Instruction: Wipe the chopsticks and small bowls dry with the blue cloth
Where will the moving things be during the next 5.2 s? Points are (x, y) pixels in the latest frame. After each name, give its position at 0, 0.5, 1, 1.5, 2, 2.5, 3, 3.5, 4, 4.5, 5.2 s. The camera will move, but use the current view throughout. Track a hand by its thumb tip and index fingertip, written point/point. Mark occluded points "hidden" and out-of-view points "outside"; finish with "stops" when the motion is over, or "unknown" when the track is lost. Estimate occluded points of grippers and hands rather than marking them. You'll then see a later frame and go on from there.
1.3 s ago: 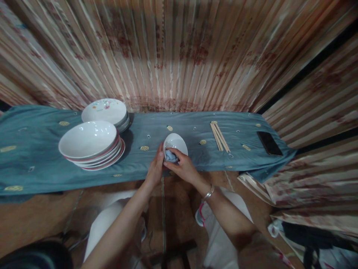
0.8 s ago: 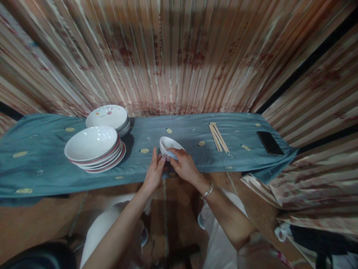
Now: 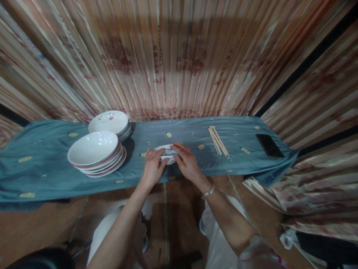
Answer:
small white floral bowl: (167, 153) (168, 153) (162, 154) (158, 153) (162, 148) (161, 147) (157, 147) (156, 146) (162, 144) stops
light blue cloth: (169, 153) (175, 142) (167, 144) (162, 143) (170, 140) (169, 139) (165, 139) (172, 145) (178, 141) (174, 137) (175, 139)
left hand: (167, 158)/(167, 150) (165, 152)/(167, 155) (161, 152)/(161, 152) (152, 152)/(154, 152) (153, 147)/(158, 150) (151, 144)/(151, 143) (145, 144)/(149, 146) (140, 144)/(146, 146) (153, 144)/(157, 146) (155, 145)/(151, 141) (148, 143)/(151, 145)
right hand: (174, 154)/(168, 148) (182, 146)/(179, 139) (164, 158)/(159, 149) (162, 151)/(157, 140) (173, 139)/(169, 134) (171, 141)/(168, 133) (167, 143)/(164, 134) (173, 144)/(170, 138) (178, 138)/(175, 136) (176, 139)/(173, 131) (177, 139)/(174, 135)

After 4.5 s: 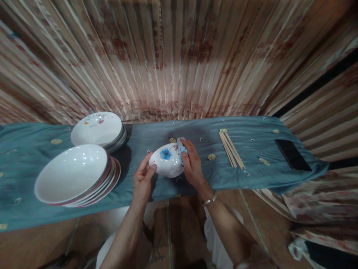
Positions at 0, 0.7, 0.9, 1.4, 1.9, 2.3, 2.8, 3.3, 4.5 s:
small white floral bowl: (167, 161) (166, 159) (164, 157) (161, 158) (160, 158) (157, 160) (157, 159) (161, 157) (171, 165)
light blue cloth: (182, 149) (182, 149) (181, 149) (179, 154) (175, 159) (171, 166) (164, 166) (164, 164) (174, 155)
left hand: (157, 163)/(152, 154) (149, 159)/(152, 158) (148, 157)/(151, 158) (145, 159)/(149, 152) (143, 160)/(147, 151) (141, 161)/(146, 152) (143, 161)/(149, 153) (143, 158)/(155, 155) (162, 163)/(165, 167)
right hand: (184, 153)/(180, 141) (184, 151)/(180, 143) (183, 151)/(179, 144) (181, 153)/(177, 146) (172, 166)/(177, 152) (164, 179)/(171, 160) (162, 183)/(154, 169) (159, 183)/(151, 171) (173, 168)/(167, 152)

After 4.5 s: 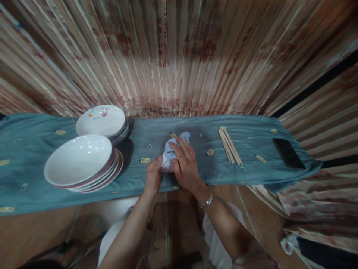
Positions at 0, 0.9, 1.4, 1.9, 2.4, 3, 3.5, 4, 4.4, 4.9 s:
small white floral bowl: (171, 157) (175, 156) (172, 154) (166, 154) (163, 155) (160, 155) (160, 153) (160, 152) (161, 151) (166, 149)
light blue cloth: (175, 147) (185, 145) (186, 145) (183, 147) (181, 149) (178, 154) (177, 155) (172, 157) stops
left hand: (164, 154)/(166, 159) (163, 156)/(164, 162) (158, 153)/(161, 158) (149, 150)/(156, 147) (146, 152)/(152, 145) (142, 153)/(148, 144) (142, 153)/(148, 146) (144, 152)/(148, 144) (148, 152)/(154, 144) (152, 150)/(161, 150)
right hand: (173, 159)/(168, 144) (188, 143)/(182, 138) (187, 143)/(181, 138) (184, 145)/(178, 141) (183, 148)/(178, 144) (178, 154)/(176, 147) (177, 158)/(177, 148) (168, 167)/(174, 150) (164, 171)/(162, 156) (163, 171)/(157, 159)

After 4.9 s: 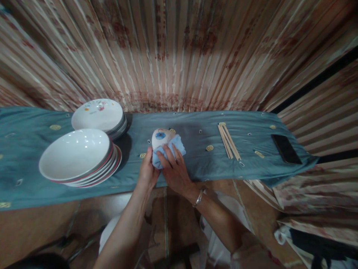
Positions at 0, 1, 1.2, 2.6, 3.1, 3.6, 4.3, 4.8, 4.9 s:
small white floral bowl: (164, 144) (172, 152) (172, 153) (168, 147) (164, 145) (158, 143) stops
light blue cloth: (169, 151) (176, 142) (177, 141) (184, 135) (183, 139) (179, 146) (170, 153) (167, 152) (167, 152)
left hand: (151, 145)/(160, 145) (161, 148)/(166, 151) (164, 150)/(167, 154) (152, 145)/(157, 145) (146, 147)/(151, 139) (140, 146)/(145, 137) (138, 145)/(143, 136) (139, 146)/(145, 137) (142, 146)/(147, 138)
right hand: (162, 167)/(156, 155) (173, 155)/(169, 138) (175, 152)/(172, 135) (183, 135)/(178, 131) (183, 138)/(179, 136) (178, 145)/(173, 140) (164, 162)/(173, 146) (161, 166)/(164, 148) (161, 166)/(158, 151)

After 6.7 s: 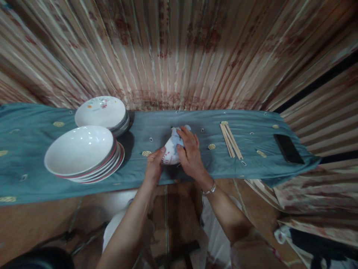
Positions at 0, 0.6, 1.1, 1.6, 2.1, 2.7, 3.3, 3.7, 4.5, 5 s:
small white floral bowl: (173, 149) (174, 147) (170, 145) (165, 147) (161, 147) (159, 145) (160, 144) (163, 144) (171, 142) (171, 148)
light blue cloth: (179, 137) (184, 132) (183, 136) (182, 140) (181, 144) (174, 152) (171, 148) (170, 148) (173, 144) (174, 140)
left hand: (167, 148)/(167, 153) (166, 147)/(166, 152) (159, 143)/(161, 148) (148, 143)/(155, 139) (143, 144)/(150, 136) (141, 144)/(146, 135) (146, 144)/(152, 135) (150, 144)/(158, 137) (156, 141)/(165, 142) (162, 146)/(168, 147)
right hand: (179, 146)/(175, 131) (185, 136)/(180, 129) unknown

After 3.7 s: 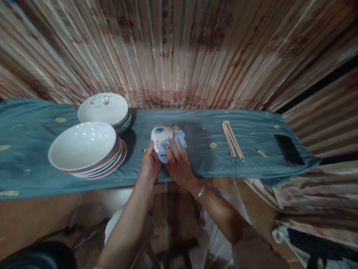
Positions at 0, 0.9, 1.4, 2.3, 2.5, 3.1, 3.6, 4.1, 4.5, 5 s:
small white floral bowl: (164, 142) (173, 140) (174, 146) (176, 144) (172, 143) (165, 142) (160, 140) (159, 141) (161, 140) (168, 141)
light blue cloth: (172, 146) (175, 142) (176, 138) (188, 129) (187, 131) (186, 137) (180, 144) (173, 146) (171, 144) (176, 140)
left hand: (152, 141)/(160, 135) (158, 138)/(167, 140) (165, 143)/(170, 145) (166, 143)/(166, 148) (159, 141)/(162, 143) (148, 141)/(154, 133) (142, 141)/(148, 131) (142, 142)/(150, 133) (147, 140)/(156, 133) (156, 138)/(162, 138)
right hand: (165, 161)/(163, 145) (166, 158)/(164, 141) (170, 151)/(170, 134) (188, 132)/(183, 127) (186, 133)/(181, 129) (185, 137)/(179, 134) (175, 152)/(180, 138) (164, 160)/(167, 144) (166, 158)/(164, 143) (172, 151)/(173, 135)

